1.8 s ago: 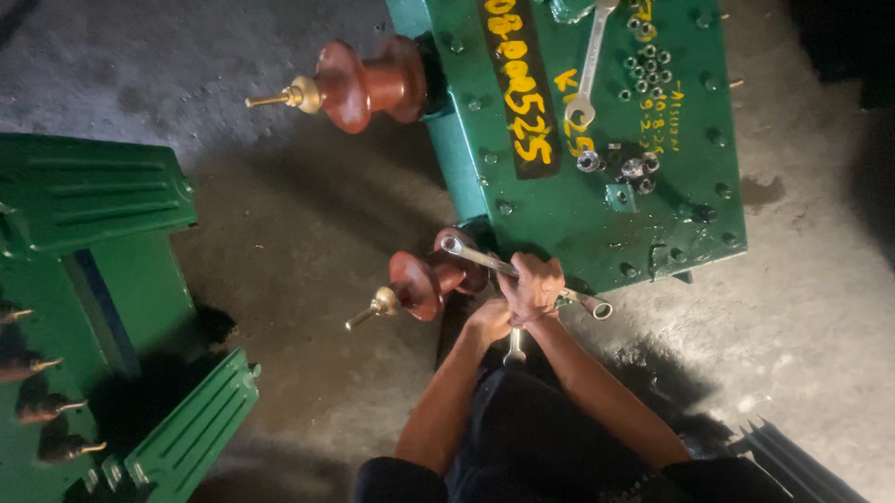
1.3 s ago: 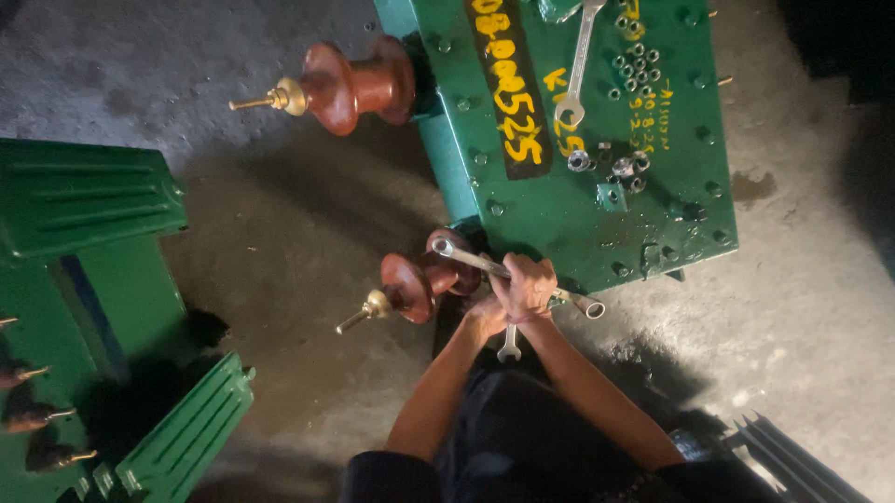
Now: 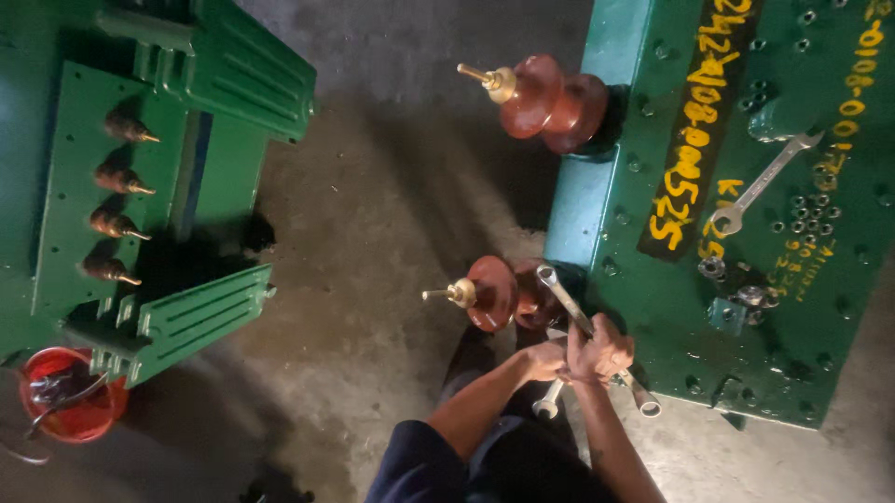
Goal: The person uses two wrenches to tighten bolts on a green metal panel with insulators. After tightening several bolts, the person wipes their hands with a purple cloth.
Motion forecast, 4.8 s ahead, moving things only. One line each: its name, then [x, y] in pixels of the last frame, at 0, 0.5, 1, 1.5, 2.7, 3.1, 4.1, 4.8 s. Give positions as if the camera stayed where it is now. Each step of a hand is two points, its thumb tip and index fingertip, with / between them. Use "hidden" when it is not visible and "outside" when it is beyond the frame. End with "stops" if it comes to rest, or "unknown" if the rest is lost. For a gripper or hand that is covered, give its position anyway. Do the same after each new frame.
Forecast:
long double-ended ring wrench: [597, 341] [604, 335] [610, 331] [614, 327] [614, 330] [613, 330] [610, 329] [602, 341]
short open-ended wrench: [558, 384] [553, 377] [561, 386] [558, 371] [556, 368] [561, 375] [546, 364] [548, 374]
left hand: [576, 387]/[585, 373] [585, 366]/[593, 373] [592, 359]/[591, 363] [586, 360]/[580, 362] [593, 349]/[589, 355] [595, 358]/[592, 365] [589, 357]/[587, 363] [581, 372]/[586, 373]
right hand: [572, 316]/[589, 330] [579, 311]/[595, 329] [583, 305]/[601, 327] [584, 305]/[602, 324] [587, 303]/[603, 324] [589, 309]/[603, 325] [584, 305]/[600, 323] [581, 316]/[594, 331]

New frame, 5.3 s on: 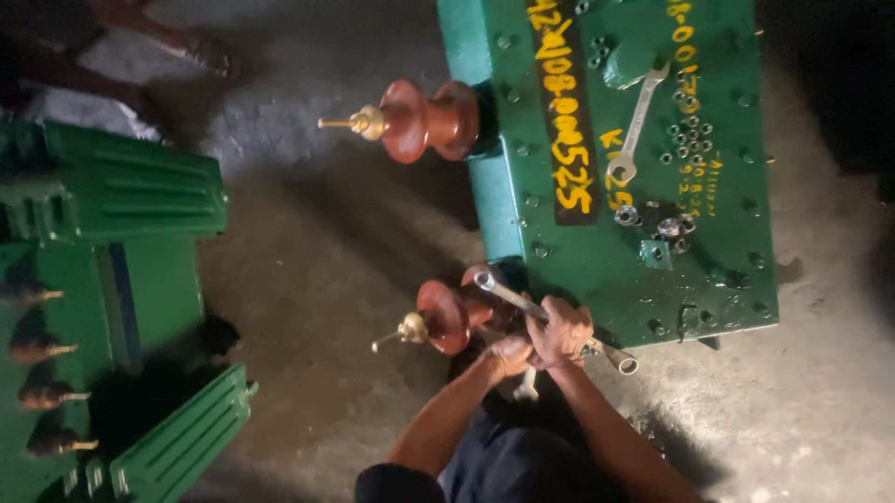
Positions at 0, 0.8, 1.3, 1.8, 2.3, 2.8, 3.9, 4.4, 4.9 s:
long double-ended ring wrench: [555, 323] [554, 326] [549, 330] [543, 330] [541, 329] [520, 321] [522, 317] [523, 314] [542, 314]
short open-ended wrench: [531, 370] [535, 375] [525, 375] [529, 379] [533, 379] [513, 379] [518, 369] [526, 368] [533, 368]
left hand: [558, 340]/[568, 341] [544, 357]/[545, 360] [541, 372]/[543, 361] [547, 345]/[554, 332] [538, 335]/[548, 321] [501, 316]/[510, 298] [541, 349]/[558, 327] [523, 344]/[520, 330] [557, 326]/[561, 331]
right hand: [527, 305]/[544, 317] [527, 304]/[545, 321] [524, 315]/[541, 322] [523, 316]/[539, 324] [519, 314]/[536, 325] [505, 314]/[522, 312] [508, 311]/[523, 311] [509, 312]/[526, 311] [517, 304]/[538, 314]

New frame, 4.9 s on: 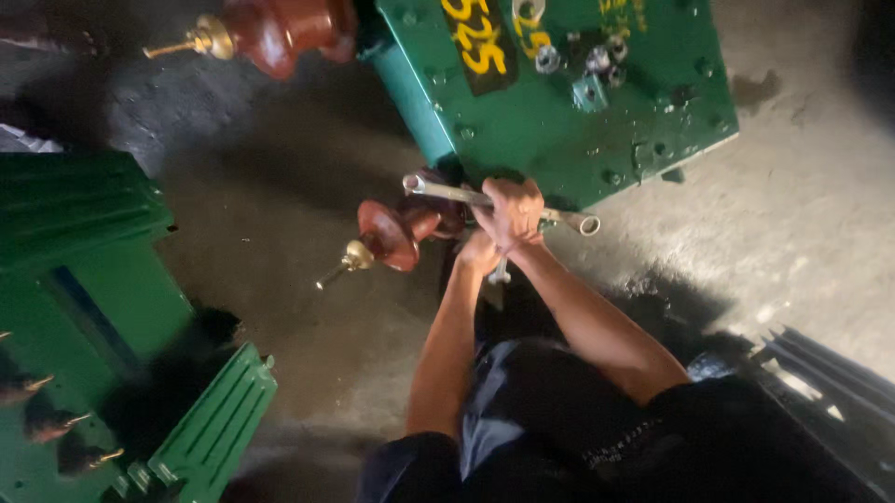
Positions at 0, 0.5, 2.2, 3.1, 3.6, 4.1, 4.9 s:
long double-ended ring wrench: [501, 204] [530, 223] [666, 266] [587, 133] [581, 122] stops
short open-ended wrench: [502, 260] [505, 263] [667, 226] [558, 125] stops
right hand: [467, 200]/[491, 204] [495, 226]/[526, 229] [634, 240]/[655, 253] [569, 142]/[591, 133] unknown

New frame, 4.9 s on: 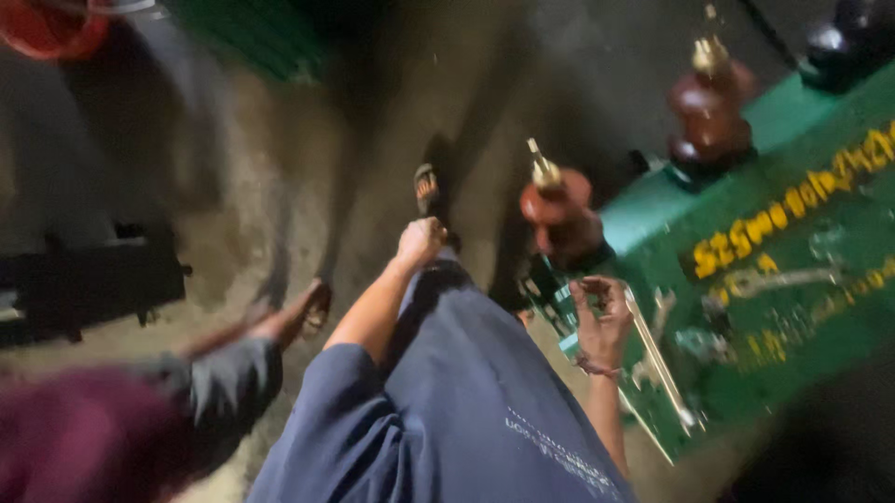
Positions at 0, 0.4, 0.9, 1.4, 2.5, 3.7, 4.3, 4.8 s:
left hand: [447, 228]/[441, 228] [382, 115]/[376, 117] [384, 67]/[379, 74] outside outside outside outside outside
right hand: [572, 285]/[586, 280] [513, 84]/[535, 77] outside outside outside outside outside outside

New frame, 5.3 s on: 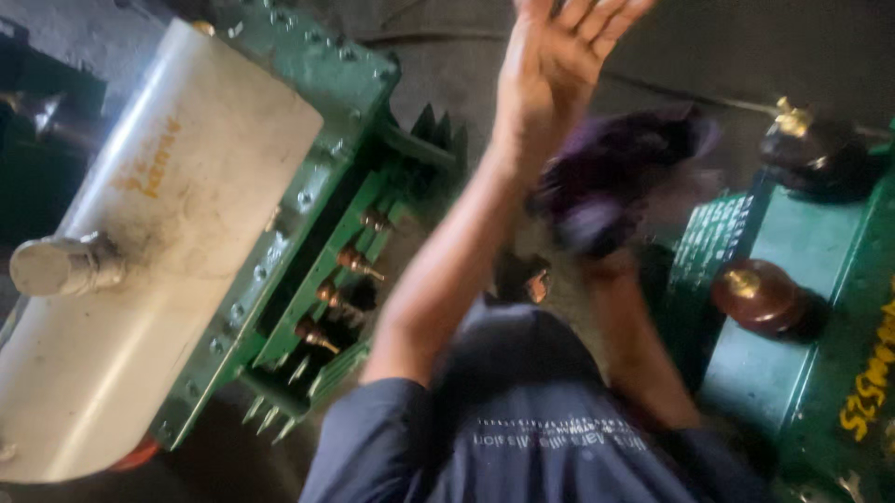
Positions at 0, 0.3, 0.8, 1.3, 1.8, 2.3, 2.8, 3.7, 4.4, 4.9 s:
purple cloth: [615, 175] [608, 154] [600, 150] [591, 155] [586, 163] [540, 175] [487, 150] [552, 228] [555, 241] [554, 200]
left hand: [586, 22]/outside [681, 207]/[697, 110] [629, 127]/[586, 81] [616, 180]/[626, 156] [627, 188]/[641, 173] [565, 169]/[571, 152] [502, 103]/[548, 125] [520, 219]/[529, 205] [582, 253]/[572, 227] [549, 249]/[551, 209]
right hand: [616, 200]/[582, 171] [668, 162]/[635, 122] [630, 176]/[610, 126] [701, 182]/[662, 118] [678, 153]/[624, 94] [689, 145]/[583, 105] [503, 281]/[512, 233] [568, 263]/[573, 247] [580, 181]/[630, 166] [550, 240]/[557, 197]

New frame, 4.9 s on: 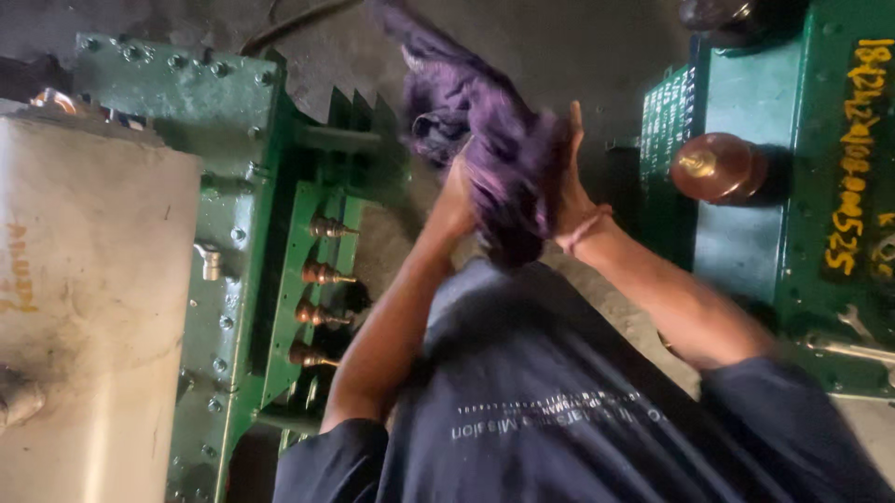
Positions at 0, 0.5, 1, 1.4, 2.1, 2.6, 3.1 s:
purple cloth: [489, 140] [464, 164] [506, 177] [550, 196] [523, 136] [596, 94] [611, 62]
left hand: [503, 192]/[491, 149] [482, 167]/[475, 141] [520, 182]/[522, 164] [575, 210]/[586, 193] [536, 134]/[545, 118] [620, 112]/[630, 92] [515, 146]/[546, 141]
right hand: [499, 183]/[490, 136] [485, 199]/[485, 160] [624, 116]/[534, 93] [710, 31]/[604, 22] [510, 156]/[525, 105] [601, 203]/[596, 172] [665, 28]/[641, 17]

